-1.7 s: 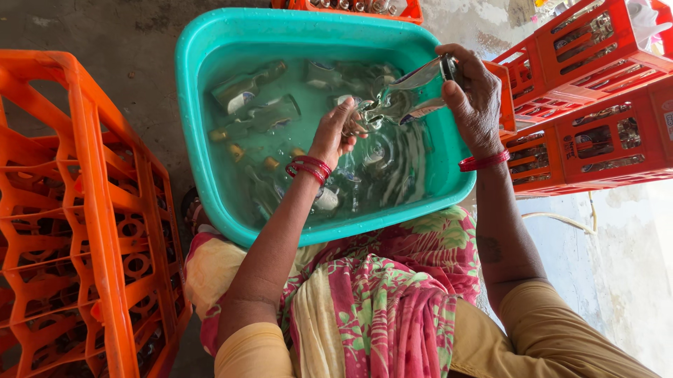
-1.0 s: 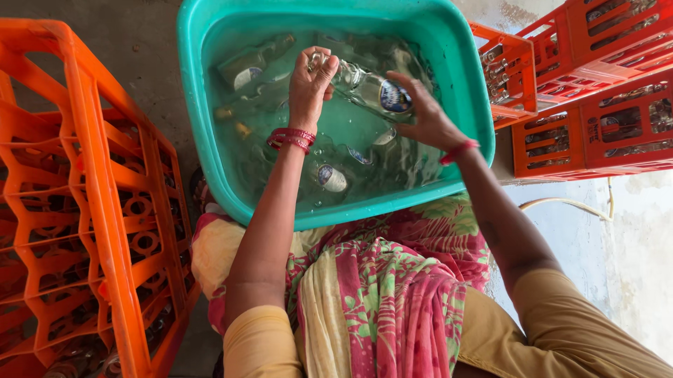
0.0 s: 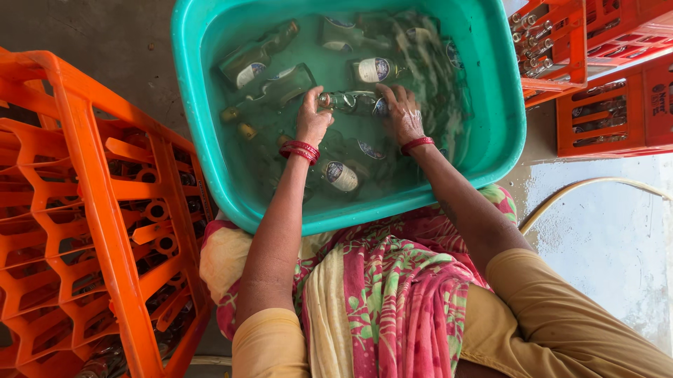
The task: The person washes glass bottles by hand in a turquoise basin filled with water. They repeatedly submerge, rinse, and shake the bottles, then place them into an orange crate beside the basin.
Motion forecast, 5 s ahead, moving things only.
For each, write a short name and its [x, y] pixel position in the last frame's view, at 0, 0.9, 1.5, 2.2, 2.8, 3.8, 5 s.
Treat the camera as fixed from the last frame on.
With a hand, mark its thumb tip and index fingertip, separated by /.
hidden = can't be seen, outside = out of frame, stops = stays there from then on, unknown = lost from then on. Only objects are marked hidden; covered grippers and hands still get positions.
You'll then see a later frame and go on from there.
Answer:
clear glass bottle with blue and white label: [364, 104] [365, 102] [365, 103] [362, 103] [362, 105] [393, 49] [414, 90]
left hand: [328, 113]/[321, 87] [327, 112]/[316, 81] [328, 112]/[315, 81] [327, 114]/[315, 85] [327, 115]/[314, 85] [303, 86]/[289, 58] [336, 97]/[330, 69]
right hand: [385, 115]/[379, 86] [384, 114]/[376, 83] [386, 117]/[377, 84] [384, 117]/[375, 86] [385, 115]/[375, 85] [385, 63]/[396, 28] [406, 115]/[409, 50]

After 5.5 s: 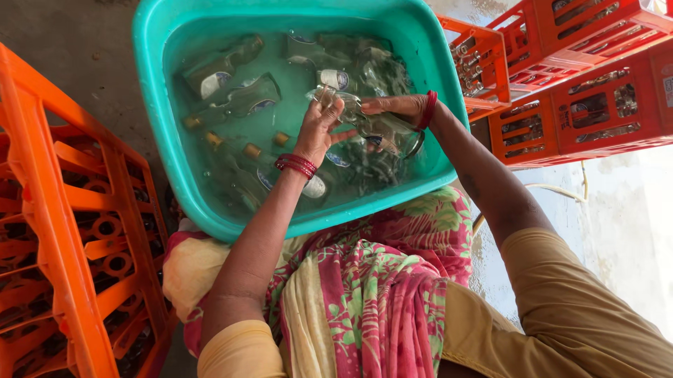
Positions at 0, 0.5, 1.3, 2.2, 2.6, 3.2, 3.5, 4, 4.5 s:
clear glass bottle with blue and white label: [370, 120] [372, 107] [395, 97] [333, 115] [332, 122] stops
left hand: [338, 101]/[334, 88] [338, 97]/[330, 88] [348, 133]/[337, 109] [279, 131]/[281, 129] [289, 133]/[285, 120] [293, 128]/[296, 116] [294, 129]/[301, 119] [309, 132]/[303, 114] [299, 116]/[297, 116]
right hand: [369, 113]/[351, 110] [358, 119]/[354, 86] [383, 114]/[374, 80] [332, 132]/[321, 102] [330, 138]/[327, 118] [329, 141]/[327, 116] [328, 138]/[325, 114] [331, 136]/[327, 116] [326, 139]/[323, 113]

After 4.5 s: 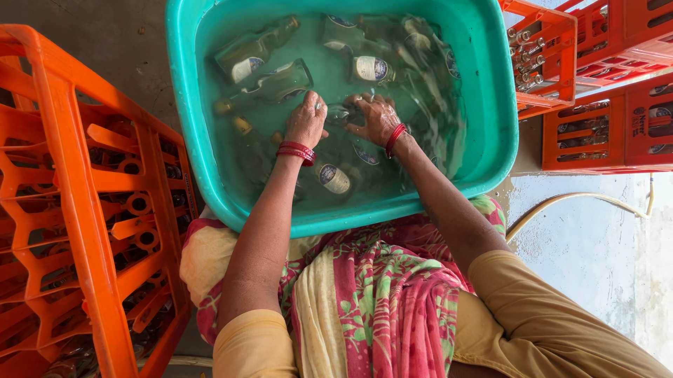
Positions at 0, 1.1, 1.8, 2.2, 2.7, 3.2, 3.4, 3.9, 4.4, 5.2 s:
clear glass bottle with blue and white label: [357, 112] [388, 35] [414, 54] [412, 93] [427, 87] [438, 79] [440, 76] [451, 67] [459, 63] [452, 64]
left hand: [323, 104]/[320, 104] [290, 58]/[283, 45] [298, 74]/[294, 59] [302, 78]/[299, 63] [303, 82]/[300, 66] [305, 83]/[302, 68] [305, 85]/[303, 68] [306, 86]/[304, 70] [312, 91]/[309, 77] [388, 114]/[389, 80]
right hand: [349, 131]/[349, 102] [392, 18]/[379, 2] [411, 56]/[395, 50] [397, 101]/[396, 61] [412, 110]/[404, 67] [423, 105]/[410, 66] [425, 104]/[411, 66] [437, 93]/[419, 62] [445, 94]/[422, 58] [440, 96]/[411, 64]

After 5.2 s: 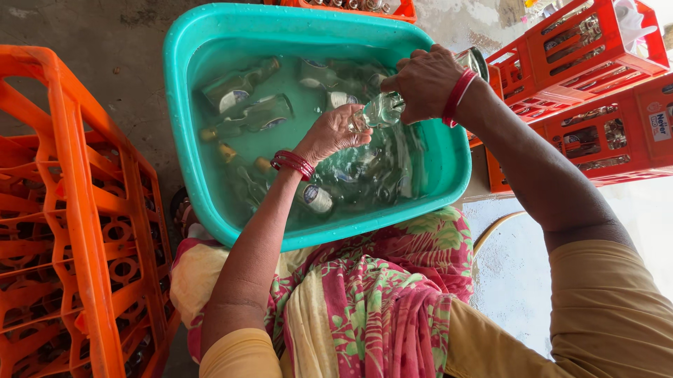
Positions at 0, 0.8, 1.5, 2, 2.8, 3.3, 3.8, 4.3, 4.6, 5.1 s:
clear glass bottle with blue and white label: [419, 92] [423, 93] [415, 91] [409, 84] [381, 63] [370, 43] [379, 39] [367, 71] [349, 97] [328, 131]
left hand: [367, 134]/[365, 107] [355, 119]/[369, 108] [351, 106]/[360, 94] [341, 96]/[353, 85] [306, 81]/[325, 80] [297, 81]/[333, 90] [301, 75]/[321, 55] [309, 82]/[310, 69] [308, 92]/[304, 82] [299, 120]/[292, 114]
right hand: [411, 118]/[385, 93] [414, 120]/[388, 94] [403, 121]/[388, 79] [397, 115]/[381, 72] [372, 76]/[364, 42] unknown

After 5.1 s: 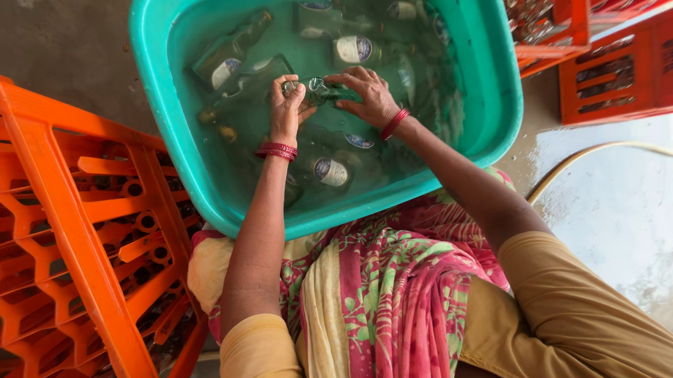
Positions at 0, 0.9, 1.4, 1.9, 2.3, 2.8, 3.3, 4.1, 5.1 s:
clear glass bottle with blue and white label: [334, 92] [328, 103] [331, 100] [332, 99] [332, 100] [339, 101] [336, 103] [331, 104] [358, 29]
left hand: [301, 85]/[294, 78] [303, 109]/[292, 91] [303, 104]/[293, 84] [303, 102]/[293, 95] [303, 100]/[293, 97] [303, 101]/[293, 100] [301, 99]/[292, 98] [301, 104]/[290, 94] [292, 78]/[287, 62]
right hand: [339, 109]/[328, 77] [330, 124]/[325, 90] [334, 119]/[332, 90] [335, 118]/[333, 90] [337, 119]/[335, 90] [368, 66]/[378, 36] [335, 111]/[336, 79] [338, 113]/[329, 90] [354, 28]/[351, 10]

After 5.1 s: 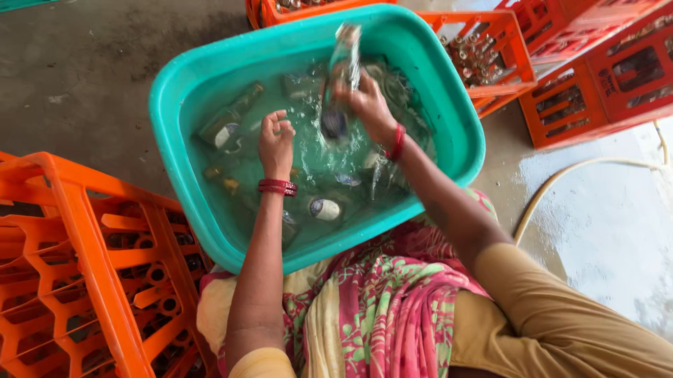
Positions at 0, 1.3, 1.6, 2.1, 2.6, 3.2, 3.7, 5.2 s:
clear glass bottle with blue and white label: [341, 84] [351, 117] [350, 117] [316, 117] [308, 114] [315, 113] [298, 115] [300, 108]
left hand: [289, 127]/[284, 114] [362, 172]/[330, 118] [361, 168]/[331, 117] [323, 156]/[293, 130] [323, 154]/[294, 122] [306, 152]/[288, 117] [302, 152]/[279, 122] [273, 115]/[307, 112]
right hand: [337, 83]/[334, 69] [351, 115]/[345, 104] [386, 100]/[350, 100] [362, 94]/[350, 86] [343, 104]/[339, 85] [343, 117]/[328, 97] [315, 113]/[320, 88] [294, 93]/[288, 73]

